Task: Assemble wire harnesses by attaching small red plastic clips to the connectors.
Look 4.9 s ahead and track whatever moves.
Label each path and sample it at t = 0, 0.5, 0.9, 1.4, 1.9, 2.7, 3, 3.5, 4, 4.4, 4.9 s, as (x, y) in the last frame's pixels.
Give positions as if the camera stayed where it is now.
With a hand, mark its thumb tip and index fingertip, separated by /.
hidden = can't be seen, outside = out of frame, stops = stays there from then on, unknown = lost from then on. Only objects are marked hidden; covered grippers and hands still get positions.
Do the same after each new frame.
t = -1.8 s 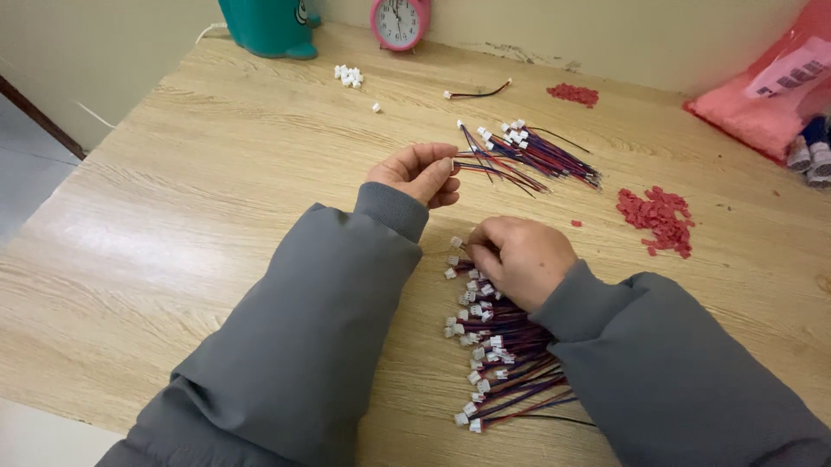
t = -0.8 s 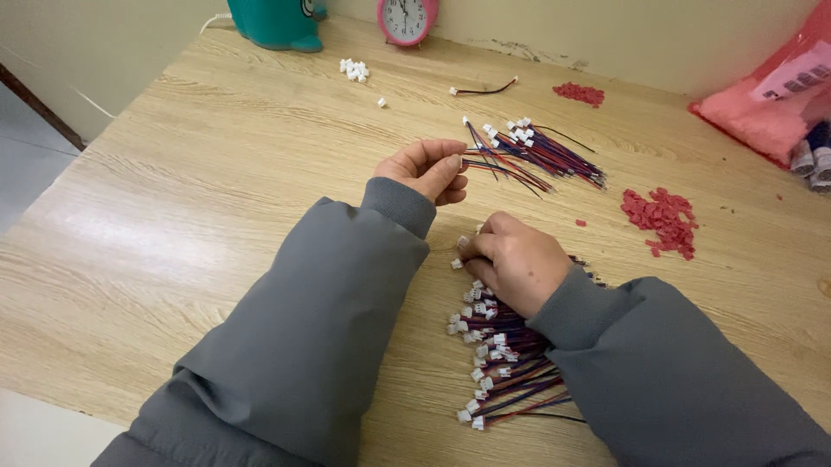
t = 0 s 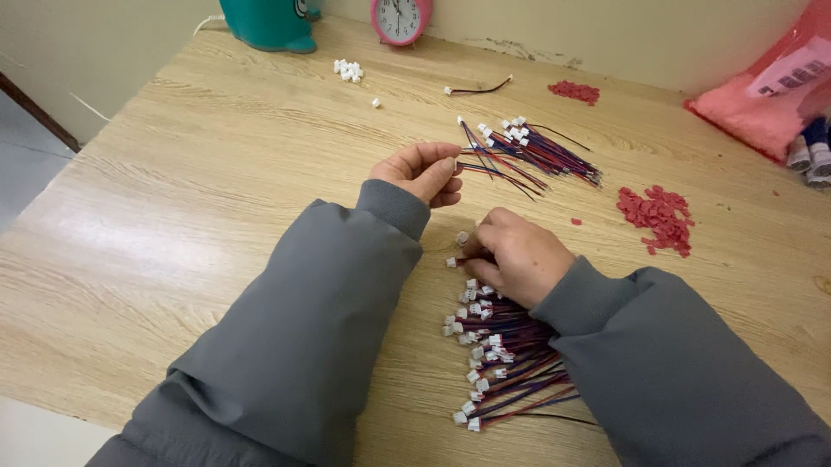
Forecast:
wire harness with white connector: (495, 173) (497, 174) (497, 174) (497, 177) (497, 181) (480, 189) (483, 190) (483, 190) (483, 190) (485, 191) (515, 198)
small red plastic clip: hidden (460, 257) hidden hidden hidden (482, 194) (485, 196) (486, 193) (485, 195) (486, 195) hidden
left hand: (452, 163)/(456, 152) (453, 163)/(457, 152) (453, 164)/(457, 154) (454, 166)/(458, 156) (453, 168)/(456, 158) (465, 180)/(471, 171) (466, 181)/(471, 171) (469, 182)/(473, 175) (469, 183)/(473, 174) (472, 185)/(475, 175) (482, 191)/(480, 169)
right hand: (468, 265)/(469, 253) (476, 248)/(478, 240) (467, 257)/(465, 249) (460, 259)/(462, 247) (450, 262)/(459, 249) (486, 215)/(484, 188) (491, 204)/(488, 191) (492, 198)/(492, 181) (489, 207)/(491, 188) (490, 210)/(490, 185) (505, 197)/(500, 186)

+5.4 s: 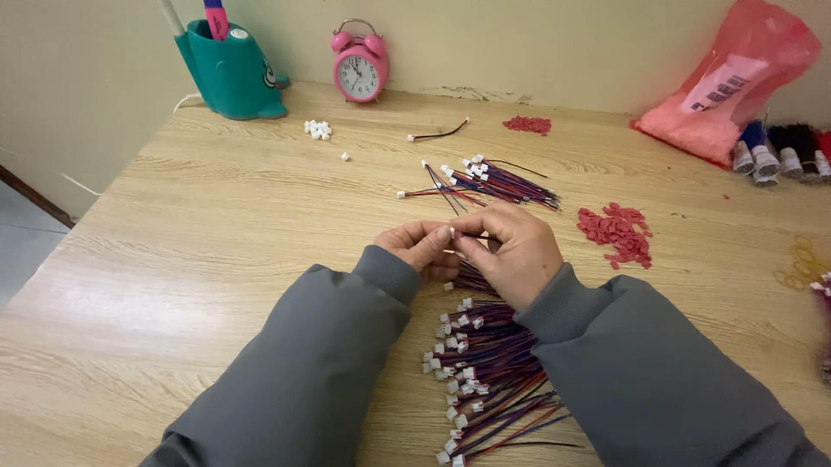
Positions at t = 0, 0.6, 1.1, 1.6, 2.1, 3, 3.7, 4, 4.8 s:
wire harness with white connector: (473, 236) (468, 240) (459, 239) (463, 241) (433, 294) hidden hidden hidden hidden
wire harness with white connector: (440, 193) (440, 193) (440, 193) (440, 193) (440, 193) (436, 207) (474, 224) (475, 225) (478, 238)
small red plastic clip: (540, 246) (540, 246) (540, 246) (540, 246) (540, 246) (536, 249) (530, 218) (522, 205) (476, 236)
left hand: (448, 233)/(454, 233) (446, 236)/(452, 241) (445, 238)/(451, 235) (453, 239)/(458, 235) (407, 211)/(401, 179) (400, 224)/(399, 215) (436, 230)/(437, 221) (434, 233)/(437, 223) (453, 236)/(457, 229)
right hand: (461, 236)/(450, 226) (454, 241)/(447, 231) (452, 244)/(453, 228) (457, 241)/(463, 227) (441, 279)/(440, 276) (536, 249)/(544, 247) (536, 228)/(537, 218) (527, 210)/(527, 203) (478, 244)/(476, 225)

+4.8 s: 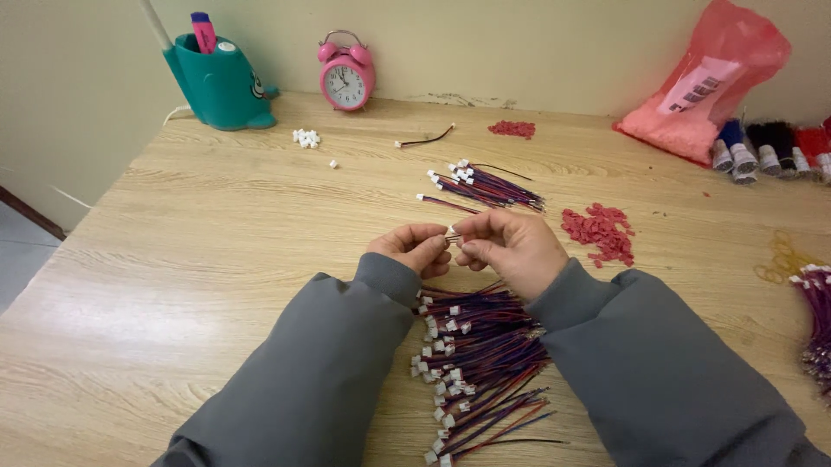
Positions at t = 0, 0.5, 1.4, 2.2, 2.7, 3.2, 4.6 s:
wire harness with white connector: (457, 240) (461, 244) (454, 244) (459, 260) (467, 273) (463, 287) hidden
wire harness with white connector: (461, 233) (461, 233) (461, 233) (461, 233) (461, 233) (504, 235) (474, 238)
left hand: (440, 239)/(443, 232) (446, 244)/(441, 224) (445, 247)/(439, 224) (455, 254)/(453, 226) (433, 257)/(439, 247) (433, 248)/(424, 220) (424, 236)/(425, 237)
right hand: (463, 246)/(460, 228) (453, 246)/(452, 239) (455, 247)/(447, 240) (452, 258)/(453, 244) (499, 229)/(502, 218) (495, 243)/(505, 243) (574, 228)/(564, 232)

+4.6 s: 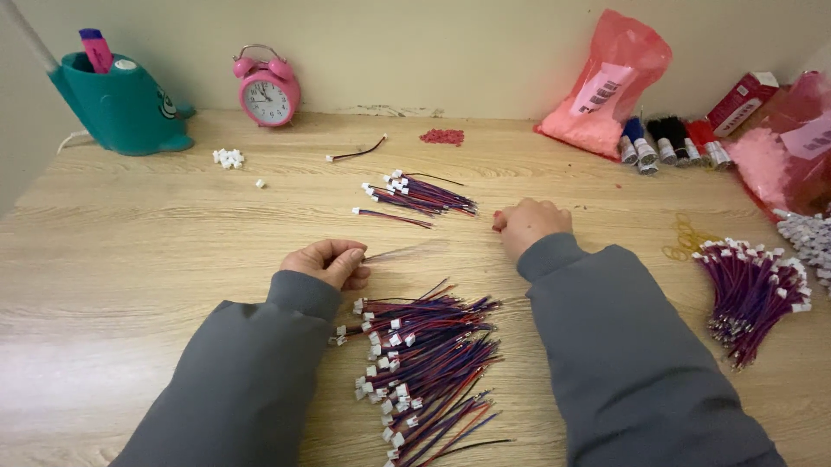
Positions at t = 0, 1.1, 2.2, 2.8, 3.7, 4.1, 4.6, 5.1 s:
small red plastic clip: (496, 227) (467, 209) (394, 244) hidden hidden hidden hidden hidden
left hand: (362, 250)/(364, 250) (369, 253)/(370, 244) (378, 249)/(379, 242) (381, 250)/(377, 242) (386, 259)/(382, 239) (389, 263)/(387, 240) (386, 254)/(393, 248) (384, 253)/(392, 254)
right hand: (507, 228)/(498, 232) (471, 217)/(478, 215) (404, 249)/(398, 238) (387, 251)/(384, 247) (378, 268)/(384, 253) (379, 269)/(384, 255) (387, 255)/(392, 245) (387, 260)/(394, 246)

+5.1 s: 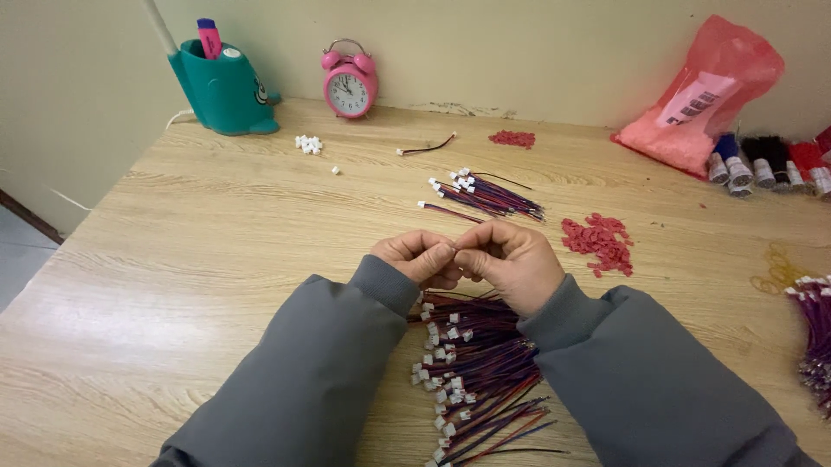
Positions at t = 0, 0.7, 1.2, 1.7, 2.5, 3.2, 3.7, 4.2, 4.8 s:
wire harness with white connector: (457, 250) (458, 256) (455, 257) (457, 254) (454, 288) hidden hidden hidden hidden
wire harness with white connector: (456, 214) (456, 214) (456, 214) (456, 214) (450, 224) (454, 250) (456, 251) (458, 252) (439, 239)
small red plastic clip: hidden hidden hidden hidden hidden (565, 224) hidden hidden (445, 232)
left hand: (447, 248)/(454, 250) (451, 255)/(455, 260) (445, 252)/(449, 256) (449, 253)/(450, 261) (422, 238)/(409, 224) (421, 241)/(422, 235) (422, 243)/(424, 236) (424, 243)/(426, 235) (423, 238)/(427, 230)
right hand: (453, 255)/(460, 243) (455, 262)/(463, 248) (453, 257)/(457, 245) (453, 253)/(460, 244) (469, 229)/(477, 229) (575, 246)/(562, 249) (544, 247)/(544, 243) (535, 240)/(546, 244) (453, 232)/(449, 226)

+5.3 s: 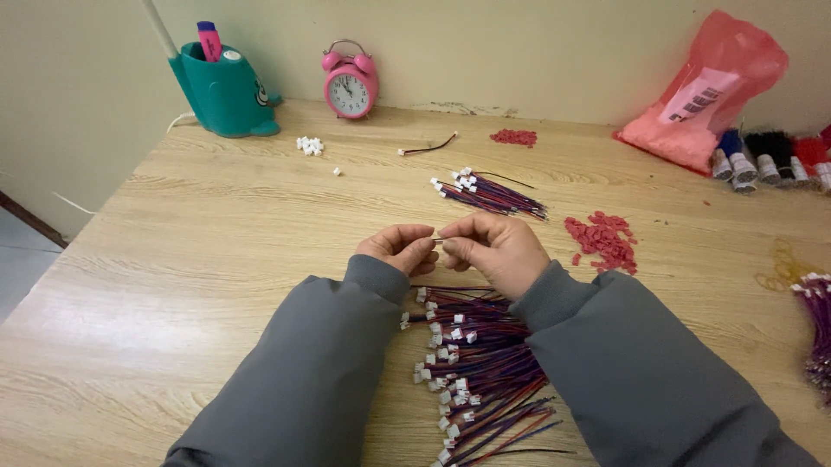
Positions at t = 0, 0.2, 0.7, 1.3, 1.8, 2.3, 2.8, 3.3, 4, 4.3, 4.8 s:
wire harness with white connector: (443, 240) (443, 241) (442, 241) (451, 243) (448, 242) (445, 246) (445, 247) (448, 244) (451, 285) stops
wire harness with white connector: hidden hidden hidden hidden hidden hidden hidden hidden hidden (453, 209) (469, 225)
left hand: (430, 242)/(430, 233) (430, 242)/(432, 234) (430, 242)/(432, 232) (434, 243)/(429, 222) (438, 242)/(441, 235) (437, 243)/(443, 245) (434, 246)/(439, 244) (437, 245)/(441, 240) (425, 232)/(424, 253) (413, 242)/(407, 222) (417, 228)/(407, 214)
right hand: (443, 244)/(444, 234) (449, 234)/(448, 232) (446, 247)/(445, 234) (442, 247)/(443, 240) (441, 241)/(439, 238) (439, 245)/(438, 236) (440, 250)/(439, 236) (444, 247)/(449, 230) (481, 219)/(489, 218) (490, 219)/(494, 224) (509, 238)/(518, 237)

